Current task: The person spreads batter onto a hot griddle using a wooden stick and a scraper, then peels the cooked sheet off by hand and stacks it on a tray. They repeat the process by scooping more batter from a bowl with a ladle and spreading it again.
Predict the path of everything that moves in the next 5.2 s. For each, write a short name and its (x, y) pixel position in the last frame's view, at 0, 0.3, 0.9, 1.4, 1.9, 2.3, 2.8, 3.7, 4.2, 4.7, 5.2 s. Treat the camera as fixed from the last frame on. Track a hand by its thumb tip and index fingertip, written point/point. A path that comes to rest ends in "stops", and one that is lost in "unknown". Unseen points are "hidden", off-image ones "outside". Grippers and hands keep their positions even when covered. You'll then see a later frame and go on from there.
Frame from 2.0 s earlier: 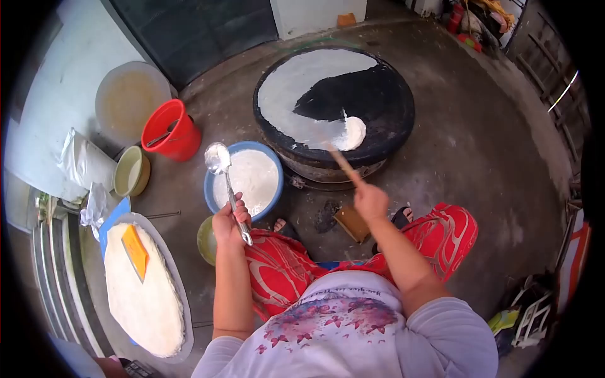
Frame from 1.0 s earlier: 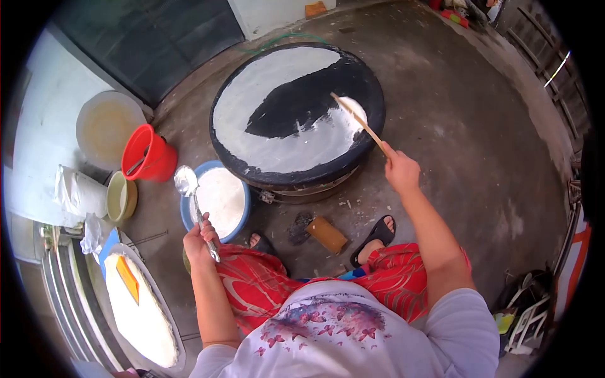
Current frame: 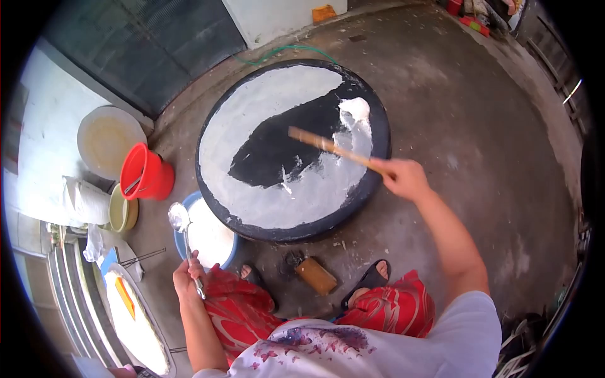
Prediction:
long wooden spreading stick: (346, 154) (362, 103) (371, 89) (366, 119) (356, 146) (304, 145) (292, 149) (291, 184) (276, 196) (280, 196) (311, 189)
metal ladle: (187, 246) (190, 243) (189, 240) (184, 247) (180, 255) (178, 257) (176, 259) (173, 263) (174, 264) stops
left hand: (186, 259)/(193, 253) (188, 255)/(197, 249) (187, 254)/(196, 248) (184, 261)/(192, 255) (180, 268)/(188, 262) (178, 271)/(187, 265) stops
right hand: (389, 175)/(375, 159) (389, 127)/(379, 112) (391, 113)/(387, 104) (381, 136)/(378, 131) (365, 161)/(363, 153) (322, 159)/(321, 151) (305, 166)/(305, 159) (308, 206)/(300, 190) (296, 225)/(293, 206) (303, 229)/(300, 211) (329, 218)/(329, 200)

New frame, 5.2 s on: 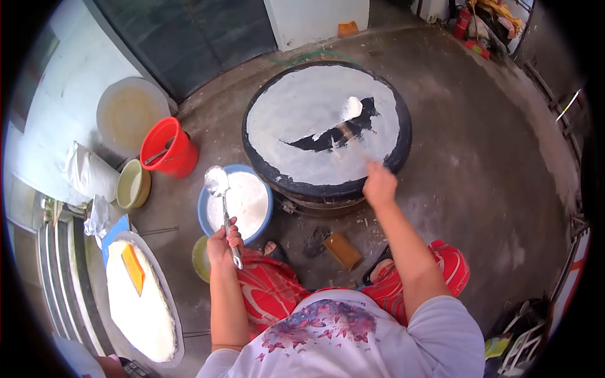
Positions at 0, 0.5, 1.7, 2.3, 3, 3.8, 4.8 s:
long wooden spreading stick: (359, 151) (399, 130) (382, 168) (345, 176) (326, 187) (315, 167) (370, 200)
metal ladle: (225, 212) hidden (233, 209) (235, 209) (249, 202) (255, 168) (233, 229)
right hand: (373, 175)/(373, 161) (409, 146)/(407, 139) (387, 182)/(385, 175) (361, 193)/(357, 186) (339, 207)/(336, 198) (324, 187)/(323, 178) (369, 226)/(376, 206)

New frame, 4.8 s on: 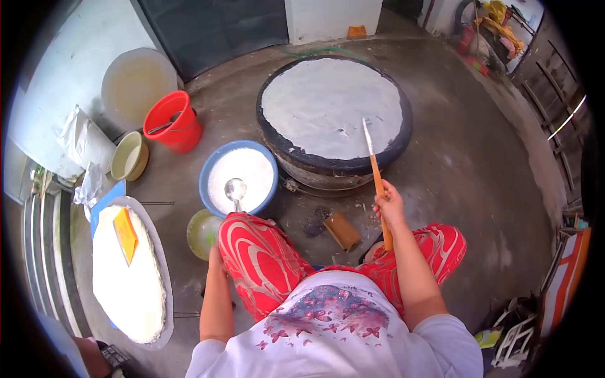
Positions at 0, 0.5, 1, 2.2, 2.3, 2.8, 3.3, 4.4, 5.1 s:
long wooden spreading stick: (376, 175) (383, 163) (389, 159) (344, 163) (353, 164) (361, 176) (357, 166) (223, 221) (224, 216)
green plastic brush: (209, 240) (209, 240) (209, 240) (209, 240) (209, 240) (209, 240) (209, 240) (218, 251) (215, 253)
left hand: (222, 237)/(233, 233) (211, 260)/(220, 251) (253, 269)/(226, 248) (250, 265)/(225, 246) unknown
right hand: (375, 198)/(381, 181) (383, 180)/(386, 169) (393, 167)/(390, 159) (354, 183)/(354, 170) (360, 185)/(359, 175) (374, 203)/(372, 192) (352, 210)/(357, 182) (230, 219)/(225, 215) (234, 217)/(224, 214)

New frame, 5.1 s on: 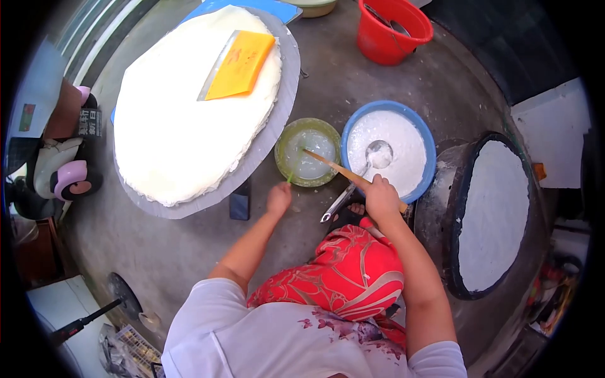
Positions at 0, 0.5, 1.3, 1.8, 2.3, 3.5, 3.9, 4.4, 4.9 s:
long wooden spreading stick: (354, 178) (361, 181) (414, 189) (405, 179) stops
orange scraper with metal blade: (237, 65) (237, 65) (237, 65) (247, 57) (252, 39) (480, 306) (486, 304) (494, 299) (501, 305)
green plastic brush: (293, 173) (301, 163) (308, 171) stops
left hand: (288, 184)/(287, 185) (283, 192)/(280, 185) (313, 198)/(312, 181) (246, 92)/(240, 72) (221, 60)/(219, 62) (418, 292)/(436, 272) (424, 289)/(439, 268) (424, 287)/(436, 265) (420, 286)/(432, 267)
right hand: (366, 198)/(360, 181) (375, 198)/(370, 189) (407, 214)/(416, 200) (383, 253)/(387, 243) (398, 269)/(402, 261) (483, 308)/(483, 308) (489, 306)/(488, 309) (485, 311)/(487, 312) (492, 312)/(494, 316)

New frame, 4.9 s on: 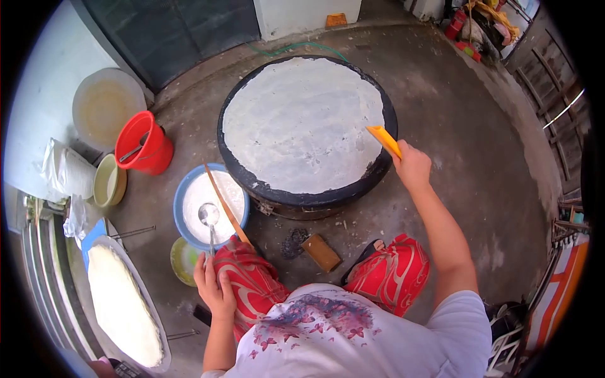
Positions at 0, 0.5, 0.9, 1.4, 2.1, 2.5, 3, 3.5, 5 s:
orange scraper with metal blade: (385, 142) (380, 159) (370, 146) (381, 169) (404, 119) (378, 79) (298, 50) (220, 169) (310, 250)
left hand: (223, 273)/(211, 259) (220, 273)/(210, 260) (220, 274)/(210, 260) (219, 272)/(210, 258) (217, 265)/(209, 253) (220, 240)/(213, 228) (216, 231)/(208, 223) (214, 244)/(203, 234) (251, 240)/(240, 217)
right hand: (394, 153)/(400, 151) (391, 172)/(394, 169) (386, 160)/(385, 157) (388, 166)/(395, 162) (410, 119)/(423, 109) (388, 76)/(396, 67) (310, 46)/(305, 36) (210, 144)/(203, 149) (324, 257)/(322, 240)

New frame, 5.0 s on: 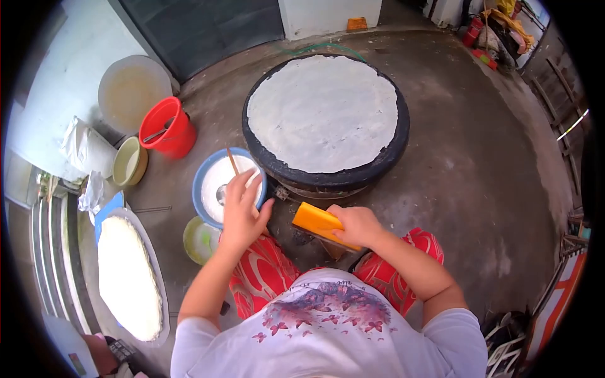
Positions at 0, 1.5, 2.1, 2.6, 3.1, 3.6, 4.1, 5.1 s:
orange scraper with metal blade: (321, 224) (311, 228) (310, 232) (307, 233) (304, 232) (309, 228) (344, 216) (344, 168)
thin round white pancake sheet: (322, 113) (320, 88) (312, 131) (283, 123) (325, 54) (326, 111) (326, 111) (329, 99)
left hand: (267, 202)/(261, 177) (297, 121)/(294, 118) (276, 158)/(255, 153) (229, 75)/(223, 78) (371, 72)/(372, 71) (325, 162)/(326, 148) (310, 163)/(314, 158) (320, 123)/(319, 123)
right hand: (334, 230)/(333, 213) (328, 232)/(326, 229) (328, 235)/(326, 233) (324, 235)/(322, 233) (319, 232)/(317, 232) (326, 233)/(324, 228) (356, 216)/(359, 203) (350, 170)/(360, 166)

